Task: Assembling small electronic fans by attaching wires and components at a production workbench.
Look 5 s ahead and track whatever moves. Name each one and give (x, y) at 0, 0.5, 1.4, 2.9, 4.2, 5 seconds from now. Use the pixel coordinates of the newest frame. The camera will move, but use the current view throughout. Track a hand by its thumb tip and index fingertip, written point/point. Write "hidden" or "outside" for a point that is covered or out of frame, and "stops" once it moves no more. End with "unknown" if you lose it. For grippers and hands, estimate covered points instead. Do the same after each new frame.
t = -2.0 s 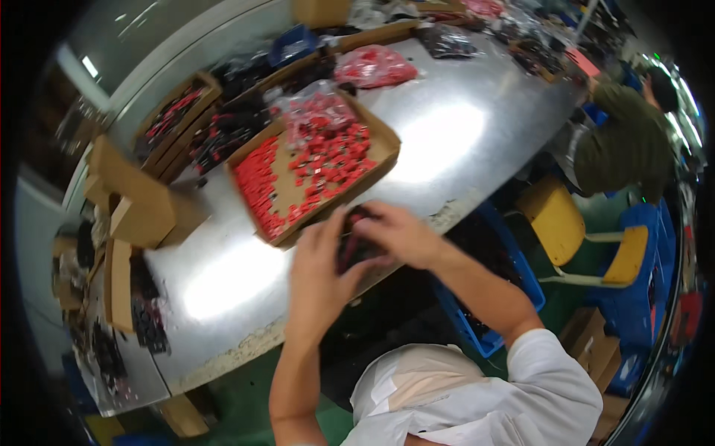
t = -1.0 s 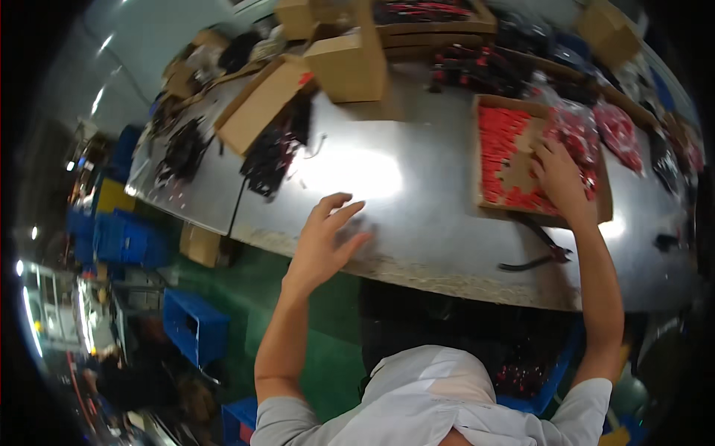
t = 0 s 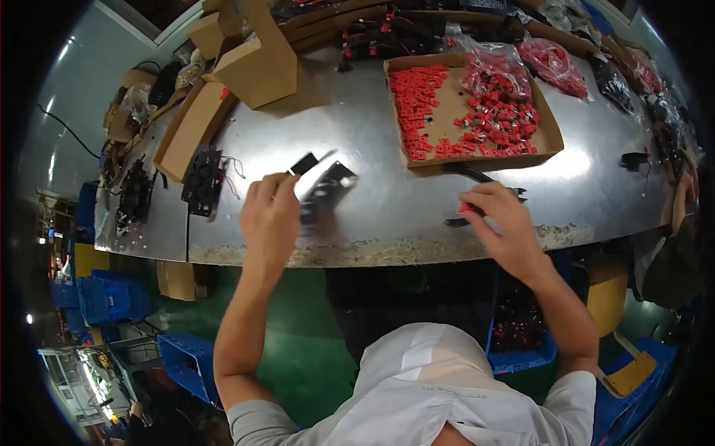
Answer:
black fan assembly with wires: (325, 192) (336, 202) (392, 212) (403, 218) (407, 222) (403, 224)
small red socket connector: (465, 207) (396, 227) hidden (439, 213) hidden (419, 211)
left hand: (288, 190)/(295, 175) (340, 218)/(325, 166) (376, 218)/(326, 166) (403, 242)/(398, 178) (402, 243)/(410, 200) (397, 247)/(408, 200)
right hand: (470, 217)/(465, 200) (402, 234)/(398, 221) (430, 211)/(425, 199) (442, 224)/(441, 201) (428, 217)/(424, 201) (427, 218)/(427, 203)

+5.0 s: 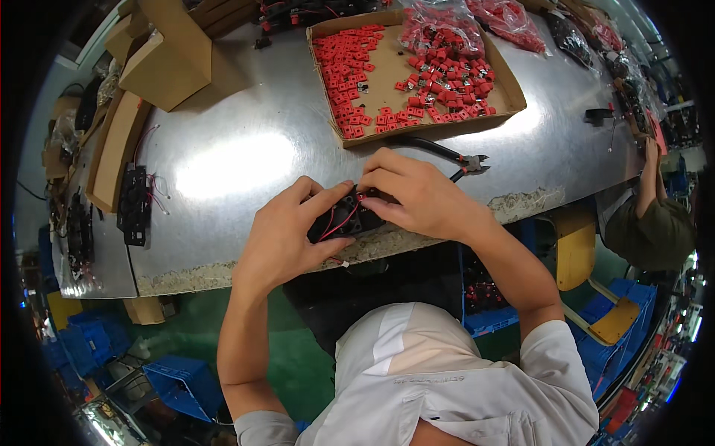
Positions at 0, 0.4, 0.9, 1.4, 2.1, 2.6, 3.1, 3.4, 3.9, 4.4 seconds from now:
black-handled cutting pliers: (452, 163) (452, 163) (452, 163) (452, 163) (452, 163) (452, 163) (442, 174) (458, 139) (404, 162) (400, 161)
right hand: (373, 205)/(370, 188) (373, 208)/(367, 189) (375, 124)/(369, 114) (376, 111)/(372, 103) (379, 185)/(374, 170) (378, 206)/(375, 183) (426, 198)/(432, 131) (531, 110)/(415, 85) (505, 104)/(376, 126) (497, 113)/(369, 130)

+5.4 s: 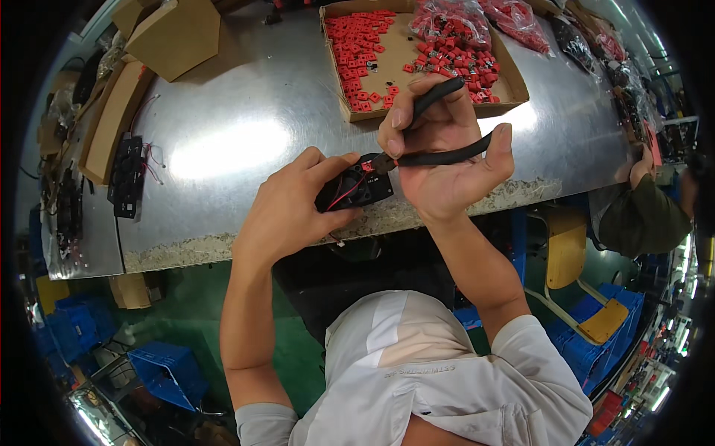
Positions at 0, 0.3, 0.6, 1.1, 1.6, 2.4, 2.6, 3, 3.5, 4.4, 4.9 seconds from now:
black-handled cutting pliers: (422, 138) (422, 139) (421, 139) (414, 139) (414, 136) (412, 134) (415, 136) (413, 139) (465, 133) (519, 168) (433, 130)
right hand: (525, 131)/(418, 78) (528, 133)/(417, 80) (528, 132)/(415, 80) (517, 132)/(391, 90) (513, 119)/(389, 80) (506, 109)/(391, 75) (509, 118)/(396, 76) (504, 124)/(390, 82) (576, 119)/(480, 65) (608, 178)/(505, 109) (542, 111)/(431, 63)

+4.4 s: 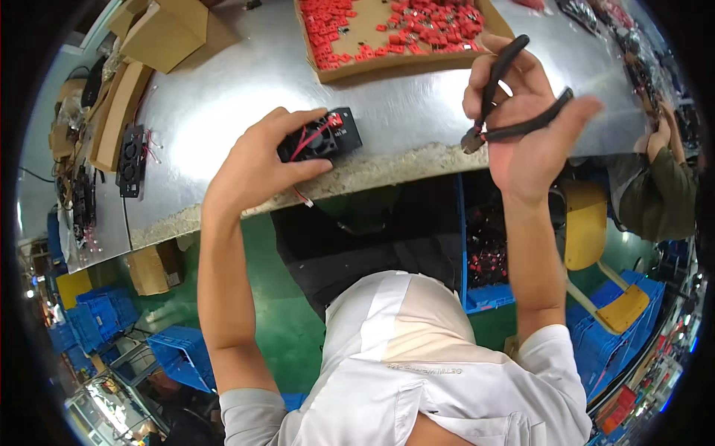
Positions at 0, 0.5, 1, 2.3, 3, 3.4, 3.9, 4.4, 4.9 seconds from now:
black-handled cutting pliers: (503, 109) (384, 68) (453, 86) (371, 75) (373, 75) (378, 73) (370, 76) (366, 78) (310, 110)
right hand: (608, 107)/(475, 45) (507, 33)/(369, 3) (565, 56)/(441, 17) (478, 34)/(358, 18) (487, 37)/(356, 17) (488, 29)/(360, 10) (476, 31)/(350, 22) (468, 41)/(345, 51) (327, 107)/(291, 146)

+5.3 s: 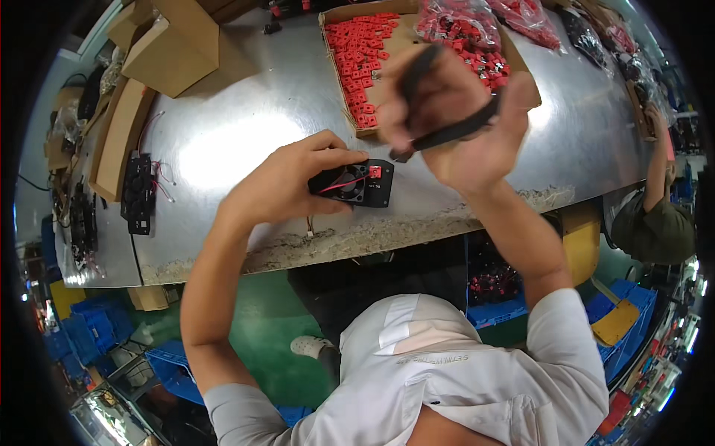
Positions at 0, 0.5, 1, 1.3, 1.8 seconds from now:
black fan assembly with wires: (353, 182) (366, 195) (365, 200) (357, 203) (329, 199)
small red socket connector: (375, 172) (382, 179) (384, 187) (372, 184) (349, 178)
small red square plate: (375, 171) (382, 178) (384, 186) (372, 183) (349, 177)
black-handled cutting pliers: (429, 116) (453, 156) (478, 188) (491, 189) (475, 182)
left hand: (342, 215)/(366, 166) (367, 225)/(368, 170) (359, 227)/(371, 175) (348, 225)/(352, 173) (345, 230)/(331, 183)
right hand: (546, 69)/(372, 71) (552, 130)/(435, 97) (570, 177)/(492, 131) (557, 168)/(499, 141) (531, 150)/(479, 137)

